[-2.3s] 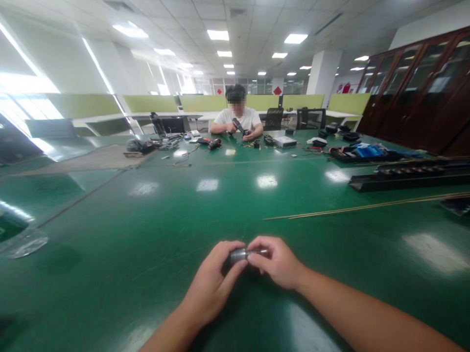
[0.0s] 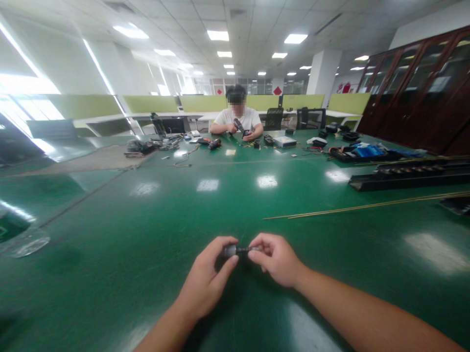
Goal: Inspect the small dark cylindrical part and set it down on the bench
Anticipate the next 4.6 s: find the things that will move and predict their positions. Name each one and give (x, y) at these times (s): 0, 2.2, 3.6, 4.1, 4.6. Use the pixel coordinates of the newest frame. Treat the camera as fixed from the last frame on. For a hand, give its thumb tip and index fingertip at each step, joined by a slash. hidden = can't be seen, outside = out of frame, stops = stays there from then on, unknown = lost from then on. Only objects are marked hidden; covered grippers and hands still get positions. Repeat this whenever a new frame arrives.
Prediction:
left hand: (236, 256)/(238, 244) (222, 286)/(232, 266) unknown
right hand: (248, 255)/(250, 253) (241, 272)/(240, 269) (240, 286)/(241, 281) stops

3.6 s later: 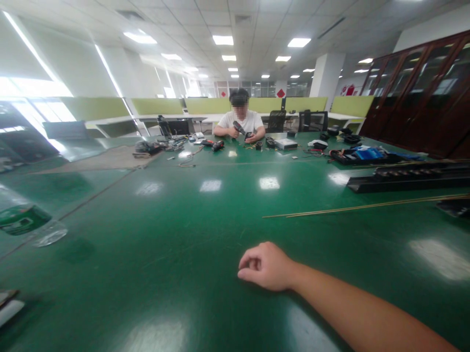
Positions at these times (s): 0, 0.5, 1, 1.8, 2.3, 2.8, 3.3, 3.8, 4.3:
small dark cylindrical part with metal shaft: hidden hidden (182, 258) (238, 250) (238, 247) (233, 240) (230, 241) (233, 237) (239, 243)
right hand: (238, 277)/(240, 273) (238, 278)/(240, 273) (239, 277)/(240, 270) (245, 272)/(246, 267) (243, 272)/(247, 265) (244, 262)/(243, 251) (244, 263)/(238, 241) (243, 265)/(237, 241) (248, 254)/(246, 238)

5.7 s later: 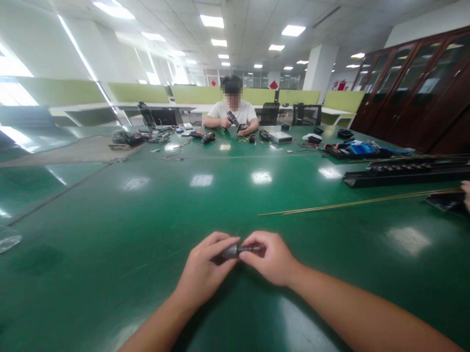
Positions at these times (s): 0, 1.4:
small dark cylindrical part with metal shaft: (234, 251) (225, 247)
left hand: (235, 255)/(242, 243) (229, 251)/(232, 238)

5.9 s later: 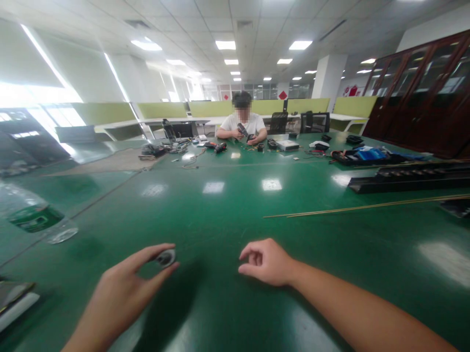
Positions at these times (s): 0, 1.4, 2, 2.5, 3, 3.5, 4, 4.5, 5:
small dark cylindrical part with metal shaft: (166, 258) (238, 249) (237, 250) (238, 252) (239, 252) (240, 253) (238, 251) stops
left hand: (190, 260)/(188, 244) (241, 257)/(242, 247) (237, 255)/(242, 245) (239, 256)/(242, 246) (241, 258)/(243, 245) (243, 259)/(243, 248) (241, 257)/(242, 246) (239, 257)/(240, 247) (237, 255)/(237, 244)
right hand: (239, 272)/(242, 263) (240, 271)/(245, 260) (241, 268)/(244, 259) (245, 261)/(245, 254) (245, 259)/(245, 256) stops

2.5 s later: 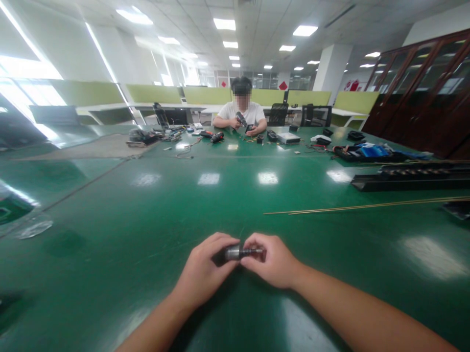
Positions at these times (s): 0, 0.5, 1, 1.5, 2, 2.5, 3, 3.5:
small dark cylindrical part with metal shaft: (236, 252) (238, 253) (238, 254) (236, 252) (235, 253) (233, 251) (229, 250) (226, 247)
left hand: (237, 257)/(241, 246) (240, 260)/(242, 245) (242, 261)/(243, 249) (240, 259)/(241, 247) (238, 259)/(239, 247) (235, 257)/(235, 244) (232, 256)/(233, 243) (229, 255)/(230, 241)
right hand: (244, 263)/(244, 255) (245, 261)/(243, 257) (245, 259)/(243, 257) (245, 257)/(245, 256) (243, 258)/(244, 255) (244, 257)/(246, 254) (246, 255)/(248, 252) (246, 251)/(249, 250)

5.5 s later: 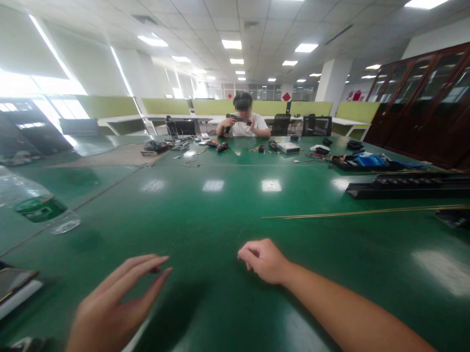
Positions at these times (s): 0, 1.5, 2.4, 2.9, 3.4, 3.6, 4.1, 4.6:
small dark cylindrical part with metal shaft: hidden hidden hidden hidden (169, 241) (227, 225) (242, 236) (242, 236)
right hand: (239, 254)/(241, 265) (234, 271)/(234, 270) (234, 272)/(235, 271) (235, 272)/(236, 271) (235, 270)/(237, 269) (248, 242)/(248, 241) (254, 246)/(250, 235) (252, 246)/(250, 236)

